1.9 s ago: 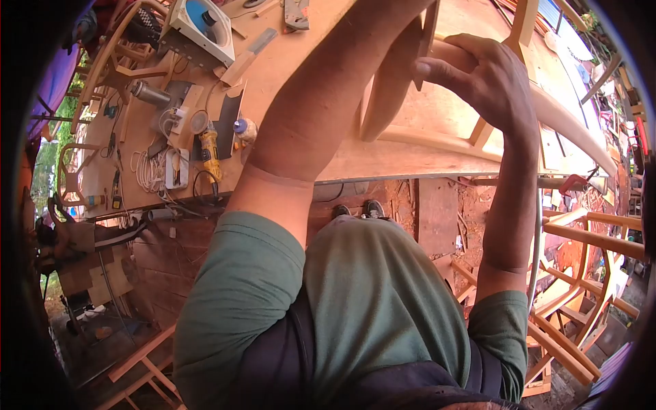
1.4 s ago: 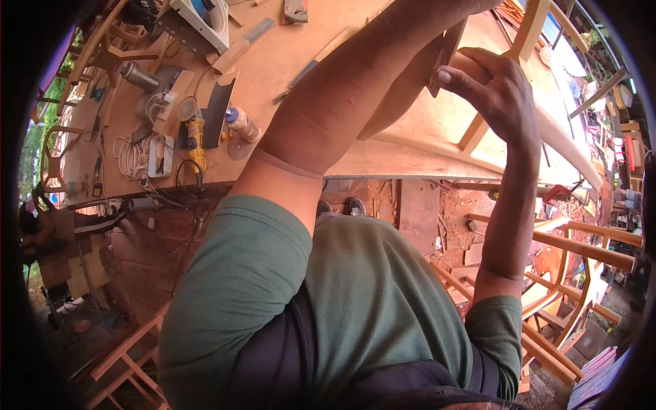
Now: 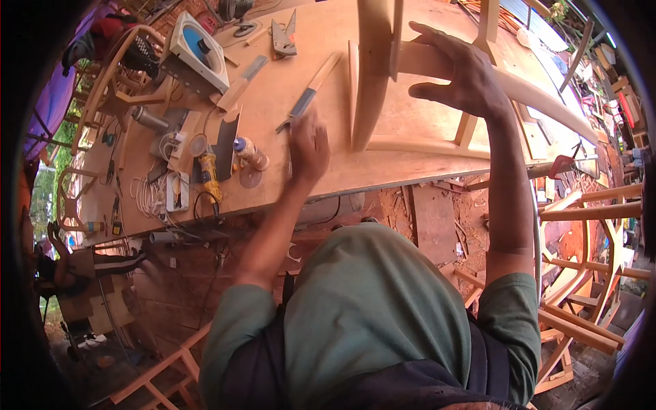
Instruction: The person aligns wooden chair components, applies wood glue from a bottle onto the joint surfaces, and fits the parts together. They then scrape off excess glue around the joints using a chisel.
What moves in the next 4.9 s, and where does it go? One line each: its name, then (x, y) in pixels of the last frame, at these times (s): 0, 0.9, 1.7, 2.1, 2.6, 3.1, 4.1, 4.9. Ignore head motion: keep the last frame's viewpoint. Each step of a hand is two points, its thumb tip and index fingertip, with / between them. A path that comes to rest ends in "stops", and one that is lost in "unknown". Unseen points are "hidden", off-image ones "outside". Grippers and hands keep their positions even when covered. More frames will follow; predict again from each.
left hand: (320, 126)/(315, 111) (273, 221)/(267, 220) (273, 203)/(269, 201) (228, 329)/(244, 310) (315, 377)/(325, 369) outside/(249, 394) (213, 95)/(224, 27) (365, 126)/(360, 100)
right hand: (418, 85)/(416, 25) (431, 69)/(440, 39) (454, 66)/(459, 41) (440, 66)/(449, 35) (417, 68)/(422, 38) (424, 75)/(429, 38) (539, 75)/(534, 53) (434, 71)/(457, 51)

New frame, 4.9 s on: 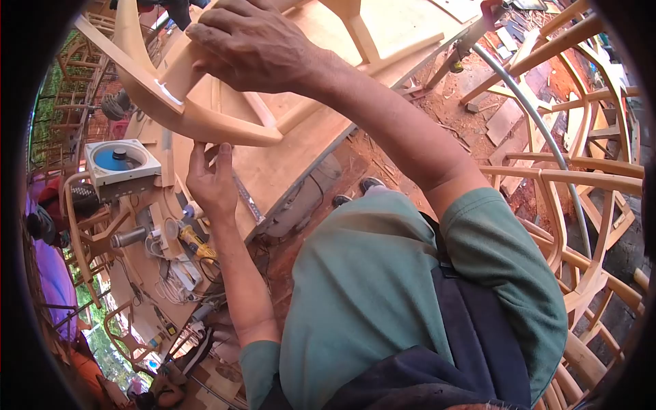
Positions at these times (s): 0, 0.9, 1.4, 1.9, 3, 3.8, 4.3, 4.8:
left hand: (225, 145)/(208, 128) (317, 241)/(311, 237) (301, 239)/(292, 235) (256, 229)/(253, 227) (253, 243)/(242, 243) (251, 241)/(244, 241) (260, 239)/(246, 237) (260, 243)/(246, 237)
right hand: (199, 68)/(198, 29) (206, 52)/(191, 36) (213, 36)/(206, 21) outside outside outside (220, 10)/outside outside

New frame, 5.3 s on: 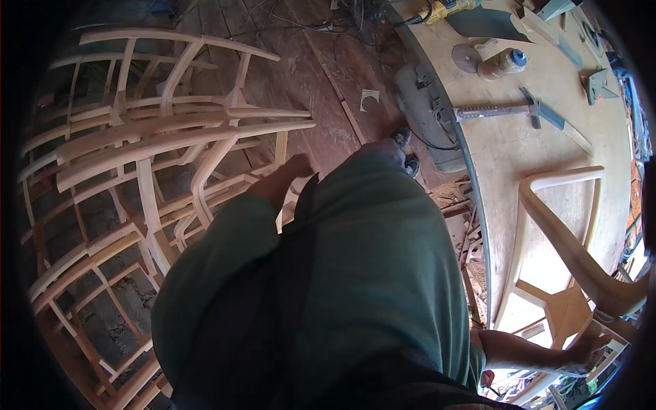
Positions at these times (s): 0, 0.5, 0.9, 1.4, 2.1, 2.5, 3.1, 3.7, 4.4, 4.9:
left hand: (315, 174)/(305, 166) (323, 113)/(318, 112) (291, 82)/(288, 76) (283, 80)/(281, 81) (240, 39)/(238, 42) outside outside outside outside outside

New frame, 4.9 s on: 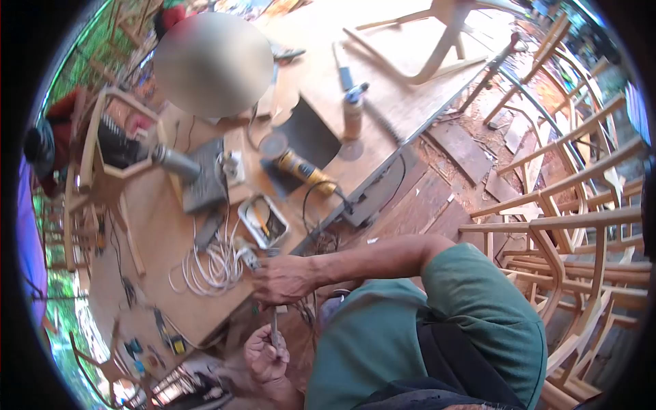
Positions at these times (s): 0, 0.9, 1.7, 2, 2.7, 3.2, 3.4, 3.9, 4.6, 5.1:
dark-handled metal chisel: (274, 321) (387, 209) (444, 63) outside outside (468, 4) (468, 6) (469, 29) (431, 179) (416, 174)
left hand: (260, 350)/(266, 325) (383, 213)/(381, 209) (437, 75)/(429, 70) (457, 3)/(455, 1) outside (465, 2)/outside (464, 3)/outside (466, 36)/(464, 32) (415, 174)/(410, 173) (396, 171)/(393, 168)
right hand: (268, 305)/(267, 295) (393, 239)/(389, 212) (504, 59)/(504, 50) (510, 20)/(507, 15) outside outside outside outside outside outside

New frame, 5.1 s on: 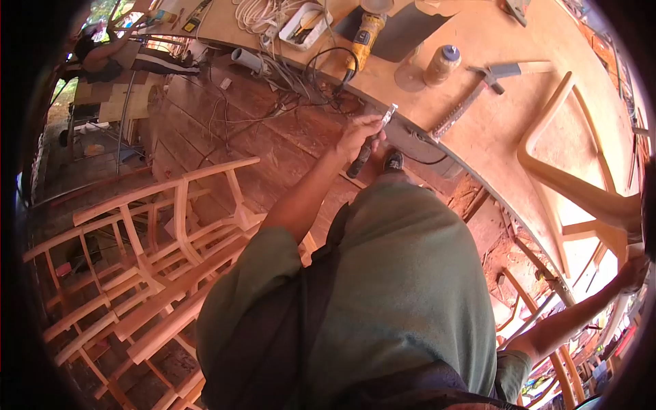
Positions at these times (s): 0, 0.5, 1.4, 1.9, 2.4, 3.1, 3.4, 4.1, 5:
dark-handled metal chisel: (372, 141) (398, 138) (425, 176) (470, 198) (455, 191) (397, 163) (372, 143) (364, 106) (363, 99)
left hand: (378, 121)/(385, 120) (409, 124)/(416, 122) (437, 159)/(442, 154) (485, 187)/(487, 183) (468, 177)/(470, 175) (405, 147)/(414, 144) (373, 125)/(385, 122) (362, 90)/(374, 87) (368, 79)/(376, 79)

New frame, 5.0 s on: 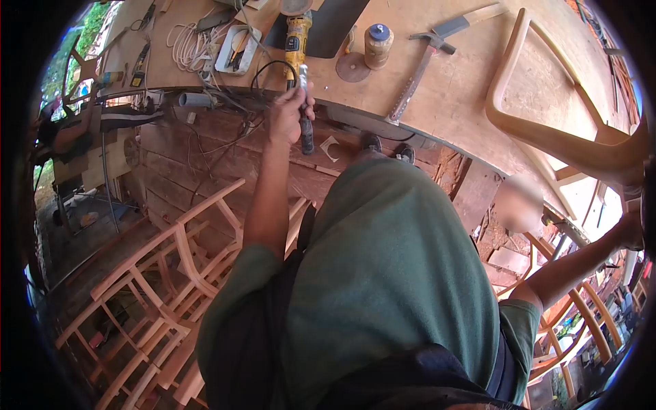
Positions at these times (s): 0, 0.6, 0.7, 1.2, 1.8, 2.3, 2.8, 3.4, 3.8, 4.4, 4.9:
dark-handled metal chisel: (304, 111) (318, 126) (319, 125) (296, 27) outside outside outside (425, 107) (402, 143) (411, 135) (411, 135)
wide wooden sanding stick with grey sandpaper tip: outside outside outside outside outside outside outside (469, 82) (456, 99) stops
left hand: (302, 90)/(312, 86) (315, 104)/(324, 100) (316, 102)/(324, 97) (326, 10)/(313, 2) outside outside outside (458, 107)/(434, 99) (429, 131)/(411, 125) (422, 138)/(408, 132) (408, 141)/(400, 122)

